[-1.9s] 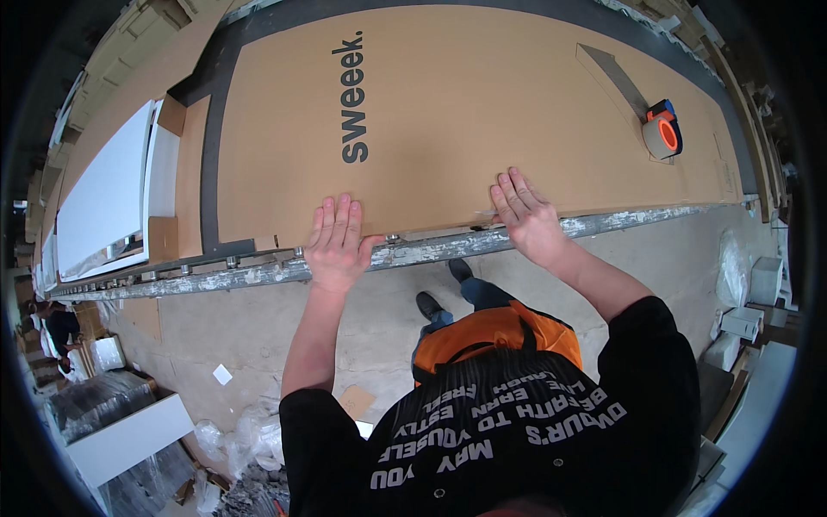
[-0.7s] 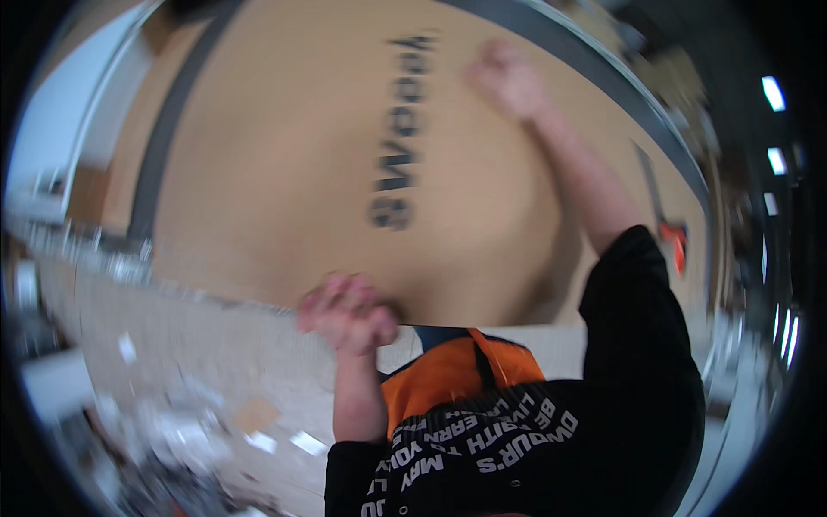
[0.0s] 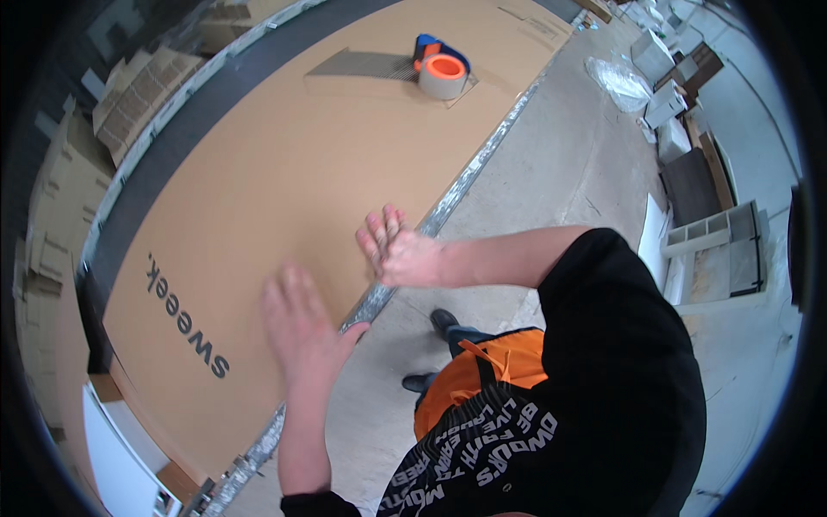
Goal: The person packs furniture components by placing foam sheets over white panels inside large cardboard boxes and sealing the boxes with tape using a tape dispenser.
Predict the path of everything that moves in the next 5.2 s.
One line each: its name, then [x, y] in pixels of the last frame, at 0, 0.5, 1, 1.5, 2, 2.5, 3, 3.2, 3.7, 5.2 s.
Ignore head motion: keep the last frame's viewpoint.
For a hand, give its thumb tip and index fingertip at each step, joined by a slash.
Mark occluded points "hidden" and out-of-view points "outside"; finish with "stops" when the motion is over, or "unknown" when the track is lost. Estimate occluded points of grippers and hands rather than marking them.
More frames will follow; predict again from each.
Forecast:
blue and orange tape dispenser: [442, 67] [442, 67] [435, 68] [413, 159] [453, 213] [491, 278] [267, 271] [300, 281] [377, 321] [341, 391]
left hand: [346, 325]/[296, 281] [351, 314]/[314, 255] [365, 303]/[361, 246] [370, 294]/[376, 236] [370, 297]/[375, 238] [345, 319]/[309, 262] [320, 351]/[291, 307] [328, 340]/[300, 300] [325, 350]/[298, 307] [285, 387]/[234, 362]
right hand: [384, 264]/[364, 233] [459, 133]/[463, 107] [443, 68]/[430, 57] [410, 159]/[399, 143] [478, 247]/[465, 221] [498, 290]/[487, 267] [297, 278]/[268, 238] [294, 269]/[292, 244] [397, 348]/[383, 314] [327, 423]/[326, 408]

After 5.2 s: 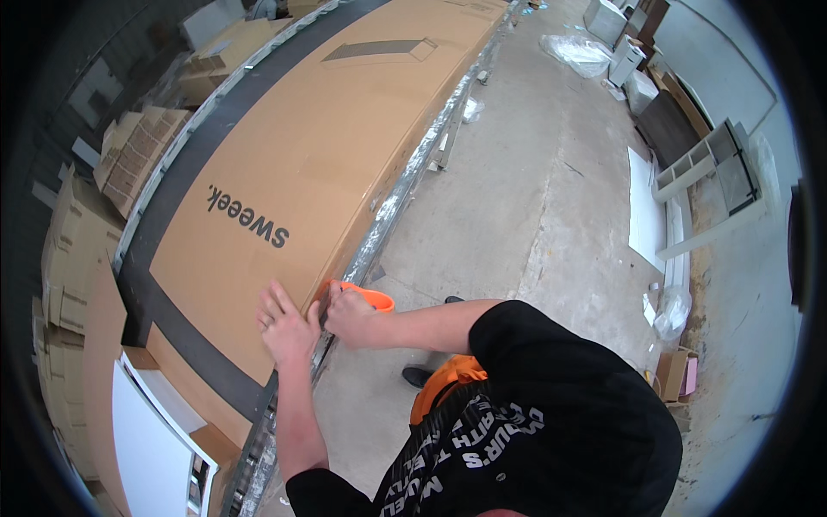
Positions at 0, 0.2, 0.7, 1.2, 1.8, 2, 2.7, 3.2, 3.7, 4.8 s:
blue and orange tape dispenser: [362, 301] [402, 301] [465, 183] [424, 195] [380, 155] [383, 157] [452, 70] [477, 39] [490, 33] outside
left hand: [314, 306]/[271, 282] [325, 282]/[274, 266] [409, 206]/[416, 202] [346, 275]/[352, 268] [280, 338]/[267, 361] [296, 296]/[266, 303] [403, 151]/[373, 132] [419, 137]/[380, 121] [476, 63]/[454, 45] [501, 26]/[486, 14]
right hand: [353, 335]/[351, 323] [418, 319]/[396, 300] [487, 197]/[464, 177] [454, 183]/[431, 190] [414, 153]/[386, 169] [416, 155]/[389, 169] [467, 79]/[453, 83] [492, 48]/[480, 49] [501, 37]/[491, 36] [517, 4]/[513, 2]

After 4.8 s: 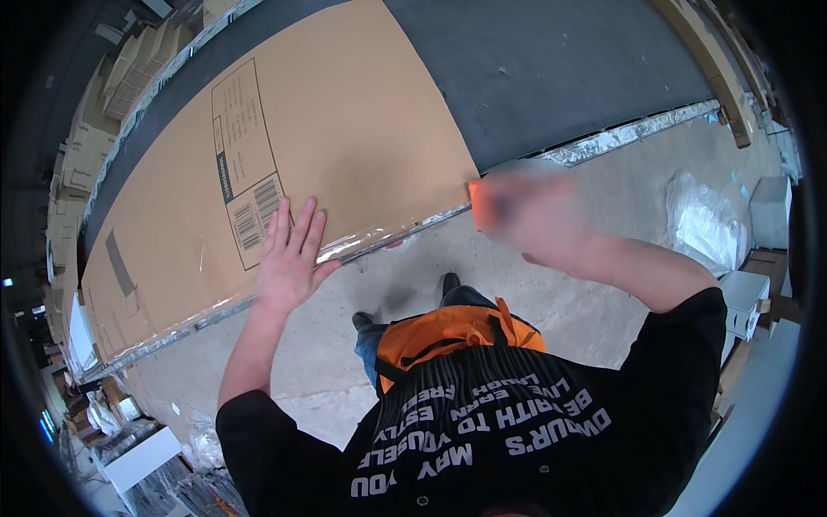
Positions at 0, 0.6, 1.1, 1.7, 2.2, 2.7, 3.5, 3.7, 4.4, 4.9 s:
large brown sweeek cardboard box: [136, 252] [136, 252] [136, 252] [136, 252] [157, 230] [150, 247] [154, 238] [153, 221] [112, 240] [112, 245]
blue and orange tape dispenser: [501, 204] [532, 235] [386, 258] [263, 177] [279, 152] [203, 210] stops
left hand: [341, 266]/[323, 211] [428, 231]/[396, 172] [242, 300]/[184, 283] [196, 288]/[208, 305] [169, 304]/[178, 306] [178, 308]/[176, 309] [172, 301]/[174, 316] [165, 285]/[161, 297] [214, 366]/[199, 353] [290, 419]/[252, 403]
right hand: [494, 223]/[486, 203] [515, 251]/[511, 234] [453, 257]/[440, 194] [335, 115]/[339, 110] [336, 108]/[341, 104] [356, 124]/[409, 90] [340, 147]/[380, 122] [292, 214]/[323, 190] [349, 362]/[401, 347] [405, 262]/[443, 242]

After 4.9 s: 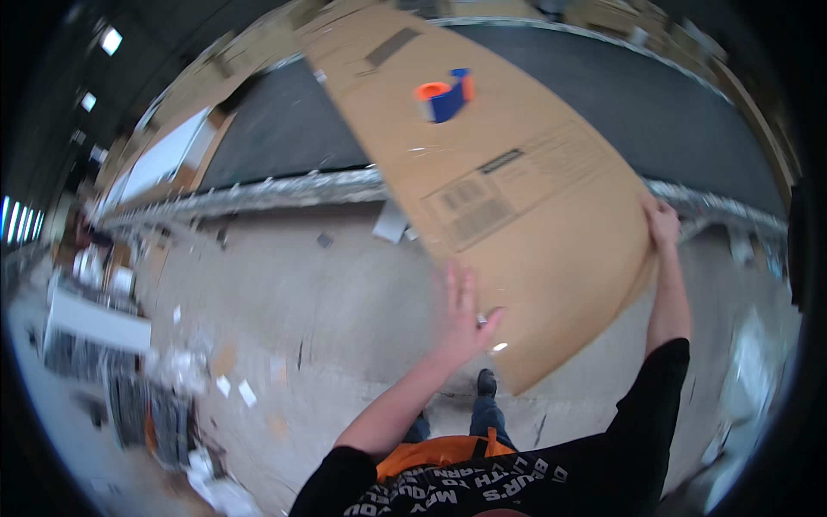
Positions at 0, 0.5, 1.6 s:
large brown sweeek cardboard box: [394, 58] [425, 97] [394, 79]
left hand: [494, 319]/[461, 277] [365, 386]/[342, 333] [459, 380]/[468, 327]
right hand: [642, 201]/[654, 206] [533, 321]/[561, 316] [566, 301]/[577, 294]

